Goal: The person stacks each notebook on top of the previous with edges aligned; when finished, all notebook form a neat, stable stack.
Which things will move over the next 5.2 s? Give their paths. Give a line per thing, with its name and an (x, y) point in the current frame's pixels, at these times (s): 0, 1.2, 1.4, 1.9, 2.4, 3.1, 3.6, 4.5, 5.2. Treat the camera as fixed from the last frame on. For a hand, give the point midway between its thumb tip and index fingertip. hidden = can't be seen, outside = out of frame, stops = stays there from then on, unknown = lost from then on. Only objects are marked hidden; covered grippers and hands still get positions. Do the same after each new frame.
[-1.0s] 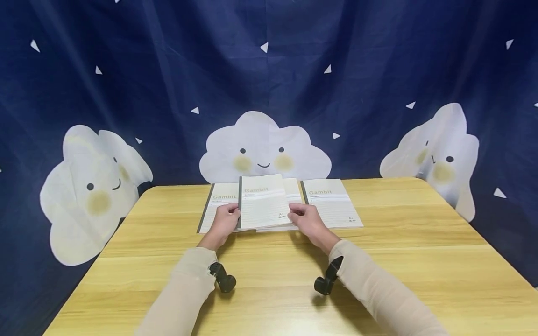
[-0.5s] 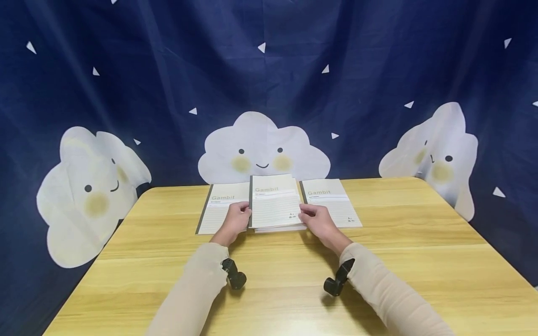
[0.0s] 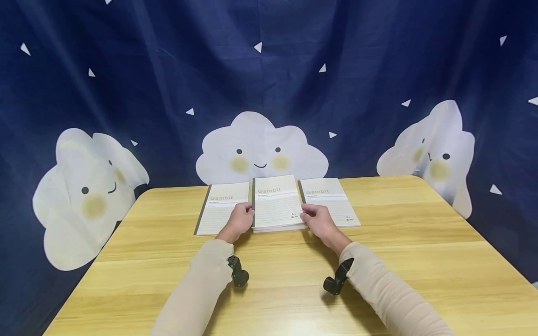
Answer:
left hand: (251, 213) (250, 214) (250, 214) (250, 215) (249, 214) (215, 205) (201, 215) (199, 219) (197, 222)
right hand: (300, 211) (300, 214) (300, 214) (300, 214) (300, 211) (279, 208) (252, 215) (239, 219) (240, 218)

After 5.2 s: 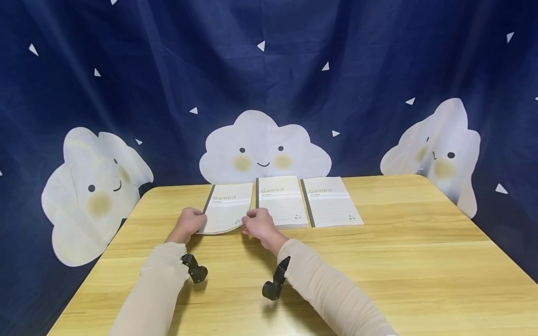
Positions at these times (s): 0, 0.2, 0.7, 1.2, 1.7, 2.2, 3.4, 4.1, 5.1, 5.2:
white Gambol notebook with dark spine: (227, 207) (226, 207) (227, 204) (232, 199) (252, 196) (272, 196) (279, 200) stops
left hand: (201, 220) (200, 217) (201, 213) (207, 209) (228, 208) (247, 209) (254, 211) (255, 210) (254, 207) (256, 203)
right hand: (243, 217) (243, 215) (244, 213) (252, 211) (273, 208) (295, 208) (301, 213) (302, 214) (311, 209) (315, 206)

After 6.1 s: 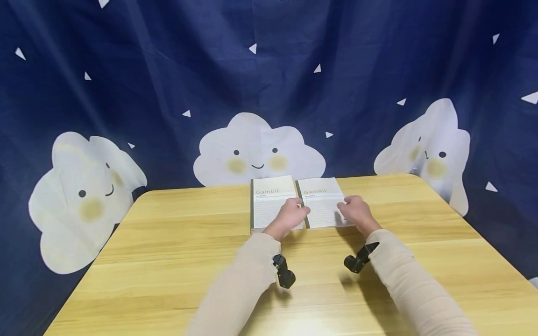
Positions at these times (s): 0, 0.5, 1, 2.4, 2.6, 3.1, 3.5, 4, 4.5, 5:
pale Gambol notebook with dark spine: (325, 202) (325, 202) (325, 201) (334, 202) (335, 202) (336, 200) (336, 199) (334, 195) (327, 190) (314, 186)
left hand: (304, 204) (319, 206) (324, 211) (323, 208) (323, 208) (325, 210) (322, 206) (315, 203) (306, 201) (291, 199)
right hand: (342, 201) (349, 203) (351, 210) (361, 212) (362, 211) (362, 211) (363, 208) (360, 203) (353, 199) (339, 197)

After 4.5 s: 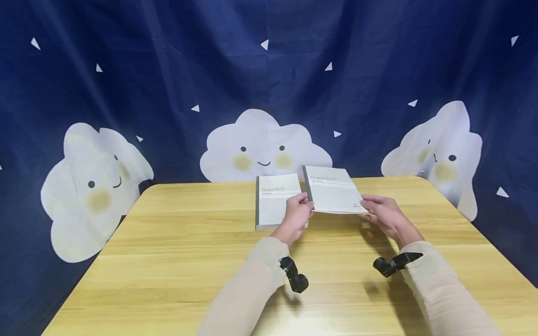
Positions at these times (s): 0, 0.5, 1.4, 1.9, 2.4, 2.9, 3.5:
pale Gambol notebook with dark spine: (334, 189) (321, 186) (288, 190) (283, 194) (281, 198) stops
left hand: (313, 200) (298, 197) (263, 203) (256, 210) stops
right hand: (360, 200) (346, 197) (313, 201) (305, 205) (304, 208) stops

